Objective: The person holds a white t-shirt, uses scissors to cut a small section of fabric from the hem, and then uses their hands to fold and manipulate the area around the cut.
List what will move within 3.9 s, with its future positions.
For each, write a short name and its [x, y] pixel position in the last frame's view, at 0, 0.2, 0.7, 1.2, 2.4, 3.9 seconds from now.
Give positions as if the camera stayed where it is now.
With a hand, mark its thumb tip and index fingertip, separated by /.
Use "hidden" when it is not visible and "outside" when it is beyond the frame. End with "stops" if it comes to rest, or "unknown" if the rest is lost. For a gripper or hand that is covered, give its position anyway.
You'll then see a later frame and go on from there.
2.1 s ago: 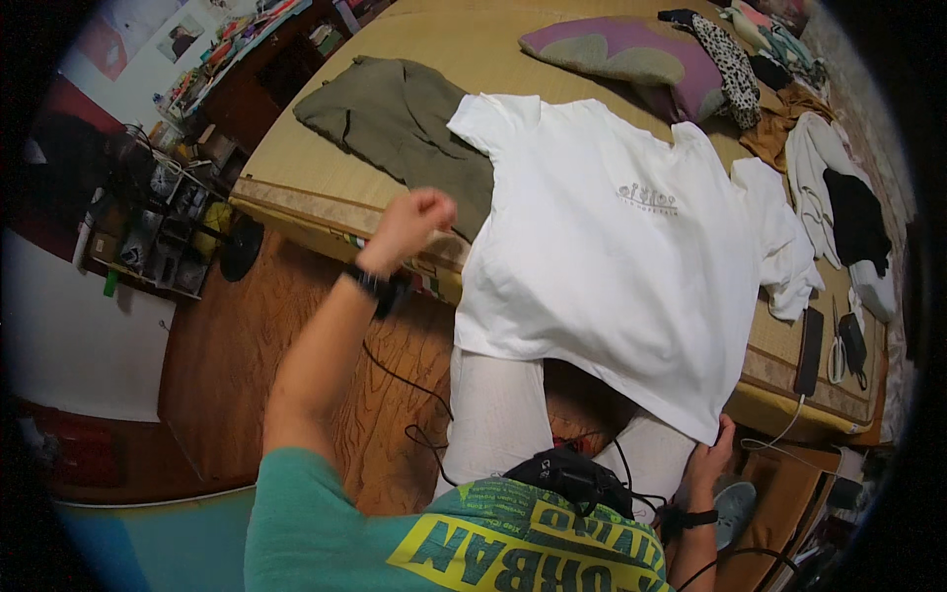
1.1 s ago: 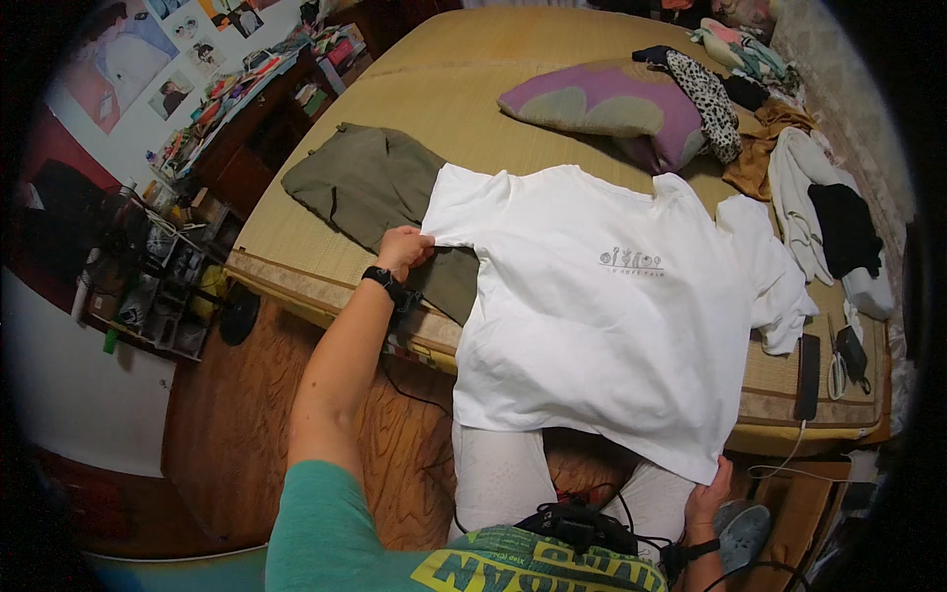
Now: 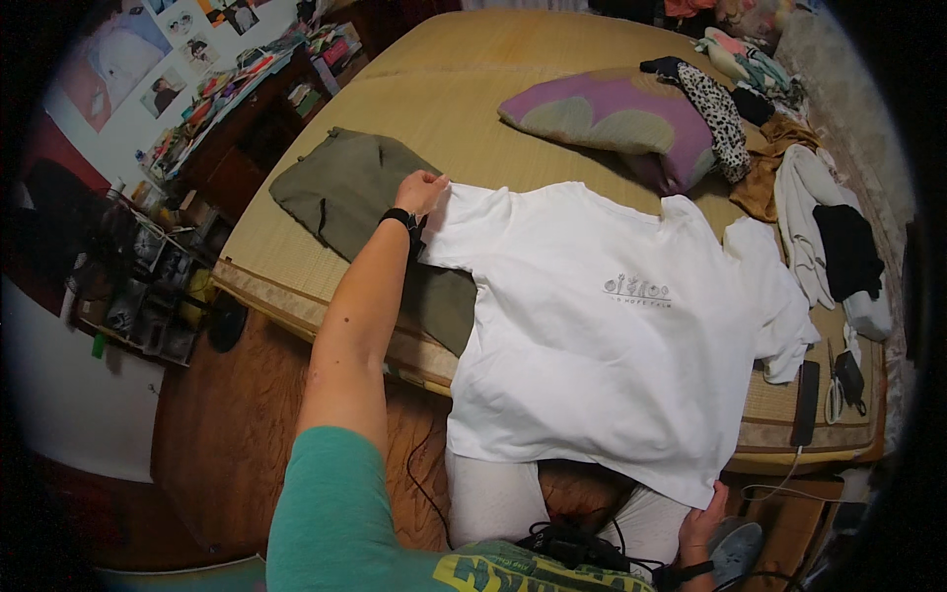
white t-shirt with small chest print: [604, 329] [605, 329] [603, 327] [609, 328] [604, 356] [607, 353]
left hand: [445, 178]/[437, 186] [426, 162]/[425, 170] [445, 234]/[433, 248] [434, 238]/[435, 248] [470, 481]/[470, 484] [410, 293]/[410, 298]
right hand: [705, 496]/[713, 483] [704, 495]/[713, 485] [708, 496]/[714, 480] [709, 490]/[717, 478] [759, 480]/[759, 469] [733, 486]/[738, 473]

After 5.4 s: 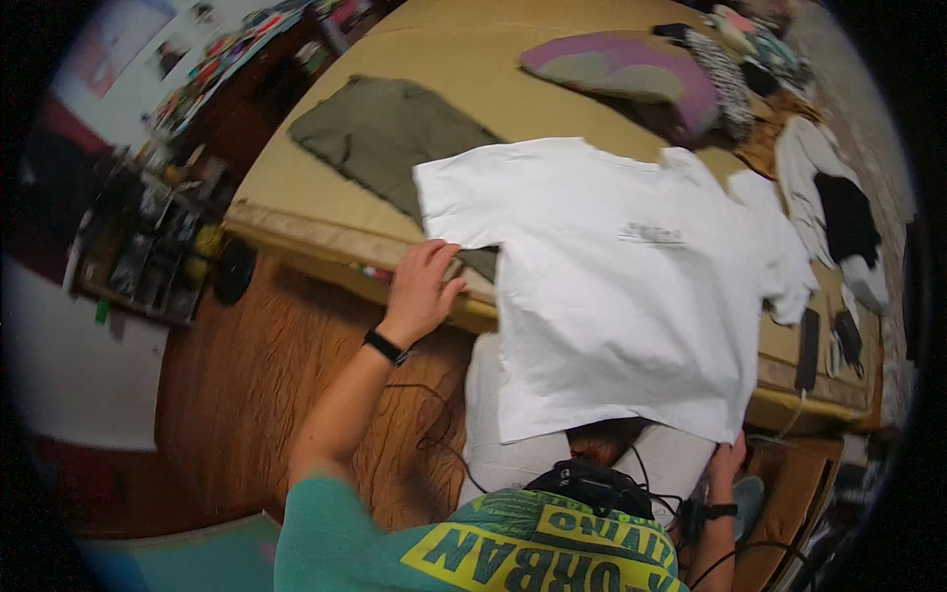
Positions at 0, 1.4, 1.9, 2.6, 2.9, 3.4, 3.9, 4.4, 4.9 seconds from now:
white t-shirt with small chest print: [624, 278] [592, 304] [582, 308] [585, 302] [585, 300] [593, 295] stops
left hand: [440, 285]/[437, 261] [497, 421]/[494, 395] [546, 439]/[517, 374] [512, 436]/[513, 424] [524, 415]/[529, 414] [542, 422]/[547, 423] [546, 407]/[556, 421] [541, 396]/[550, 413] [547, 398]/[557, 412]
right hand: [723, 429]/[724, 416] [537, 464]/[529, 435] [549, 430]/[551, 422] [590, 409]/[596, 403] [589, 410]/[589, 412] [561, 432]/[567, 424] [574, 424]/[574, 421] [585, 412]/[587, 412] [571, 414]/[579, 415]

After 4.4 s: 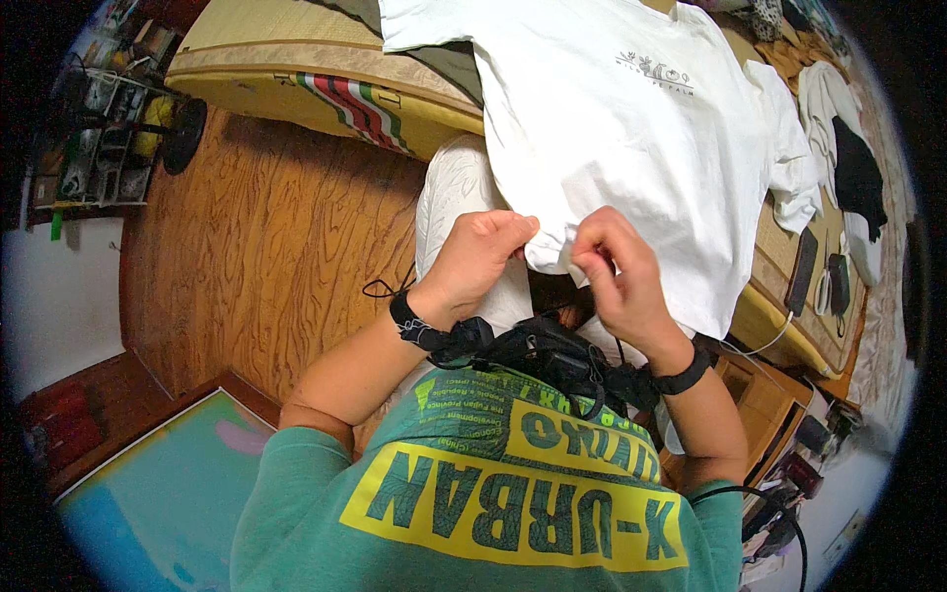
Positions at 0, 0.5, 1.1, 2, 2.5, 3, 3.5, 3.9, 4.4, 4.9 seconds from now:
left hand: [533, 220]/[540, 246] [541, 225]/[549, 247] [543, 224]/[556, 243] [539, 226]/[547, 240] [524, 219]/[527, 234] [534, 320]/[538, 309] [552, 266]/[553, 249] [555, 267]/[557, 242] [538, 258]/[538, 254] [542, 265]/[544, 265]
right hand: [587, 252]/[590, 252] [568, 251]/[578, 254] [585, 236]/[589, 239] [562, 247]/[570, 244] [586, 233]/[589, 244] [578, 245]/[563, 257] [609, 238]/[582, 238] [588, 244]/[576, 244] stops

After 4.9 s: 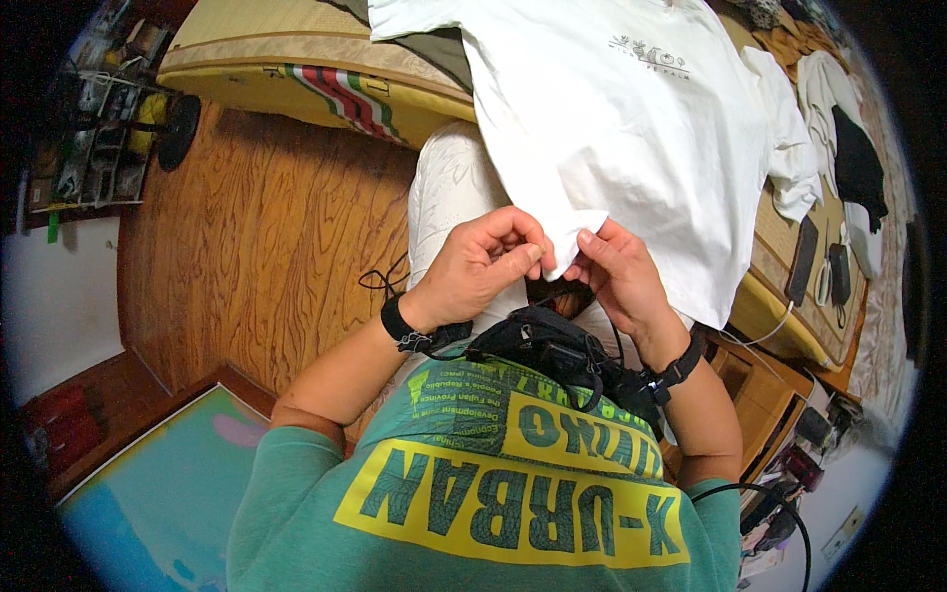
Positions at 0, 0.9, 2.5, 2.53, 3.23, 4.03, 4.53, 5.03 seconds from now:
white t-shirt with small chest print: [618, 102] [634, 103] [640, 102] stops
left hand: [535, 251]/[538, 251] [393, 250]/[393, 244] [567, 240]/[567, 240] [567, 237]/[569, 237] [534, 232]/[537, 236] [568, 206]/[564, 201] [578, 237]/[584, 226] [564, 220]/[563, 211]
right hand: [584, 230]/[572, 235] [716, 196]/[700, 186] [614, 237]/[598, 234] [613, 237]/[598, 237] [672, 205]/[651, 194] [654, 213]/[628, 218] [637, 221]/[621, 231] [660, 213]/[631, 213]

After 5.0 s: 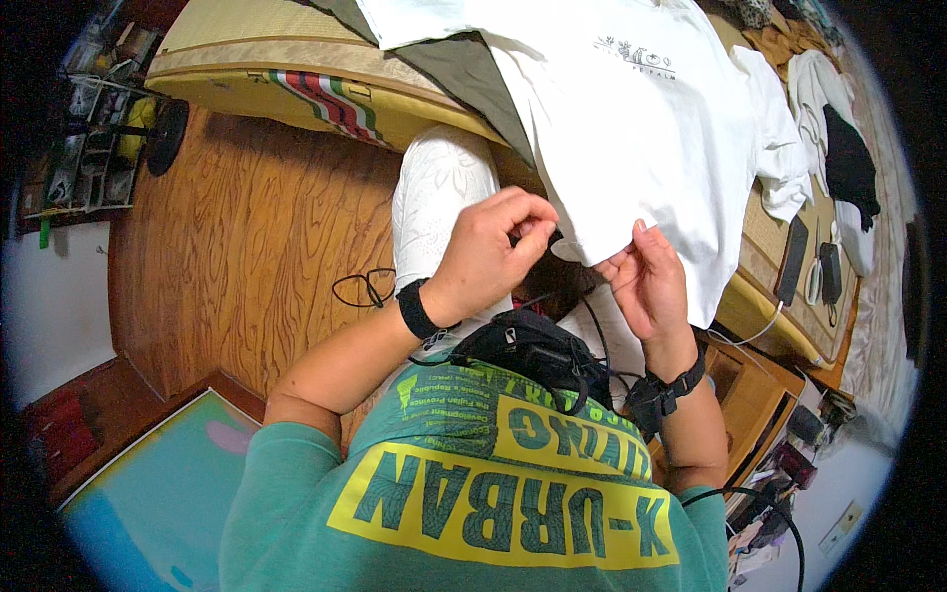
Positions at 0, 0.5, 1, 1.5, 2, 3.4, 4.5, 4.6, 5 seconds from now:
left hand: [547, 226]/[546, 217] [542, 231]/[540, 228] [564, 243]/[560, 239] [558, 241]/[556, 245] [565, 251]/[562, 241] [554, 260]/[566, 270] [310, 198]/[320, 186] [297, 201]/[306, 189] [524, 225]/[521, 216]
right hand: [645, 217]/[616, 217] [654, 216]/[623, 209] [632, 223]/[606, 225] [595, 241]/[602, 217] [592, 242]/[602, 221] [580, 242]/[591, 250] [707, 212]/[695, 209] [723, 215]/[713, 211] [707, 214]/[688, 210]

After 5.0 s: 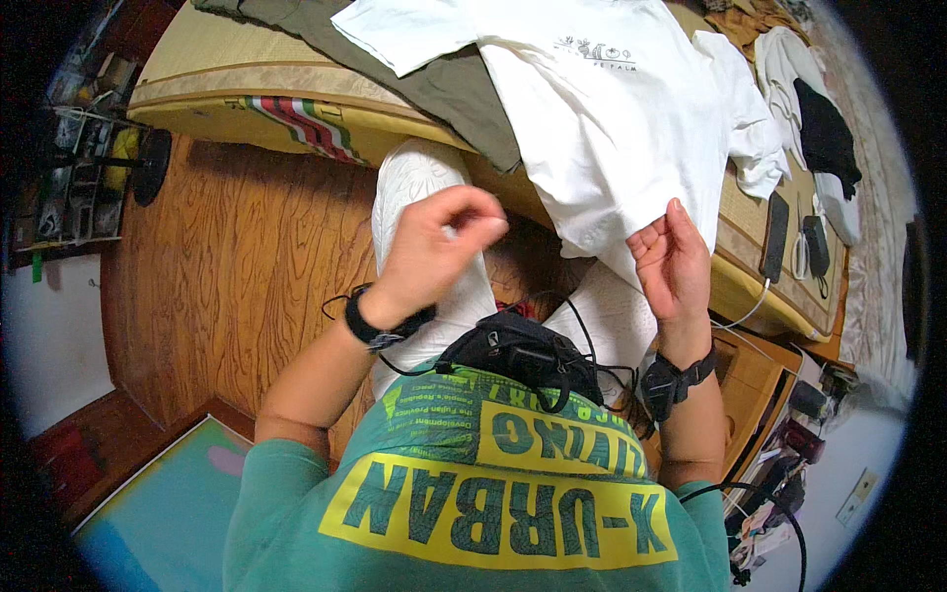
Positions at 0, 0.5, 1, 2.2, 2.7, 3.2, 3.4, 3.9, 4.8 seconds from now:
white t-shirt with small chest print: [601, 101] [604, 96] [602, 100] [601, 104] [601, 109] [611, 107] [623, 106] [618, 115] [626, 119]
left hand: [495, 227]/[493, 218] [550, 211]/[560, 202] [515, 206]/[546, 217] [494, 240]/[491, 233] [481, 243]/[479, 241] [538, 253]/[537, 239] [529, 179]/[522, 173] [589, 223]/[593, 210] [592, 234]/[601, 226]
right hand: [679, 199]/[659, 197] [585, 195]/[574, 186] [564, 244]/[577, 239] [536, 227]/[518, 217] [525, 255]/[524, 251] [549, 274]/[554, 246] [619, 270]/[599, 236] [632, 266]/[618, 224] [605, 275]/[603, 246]

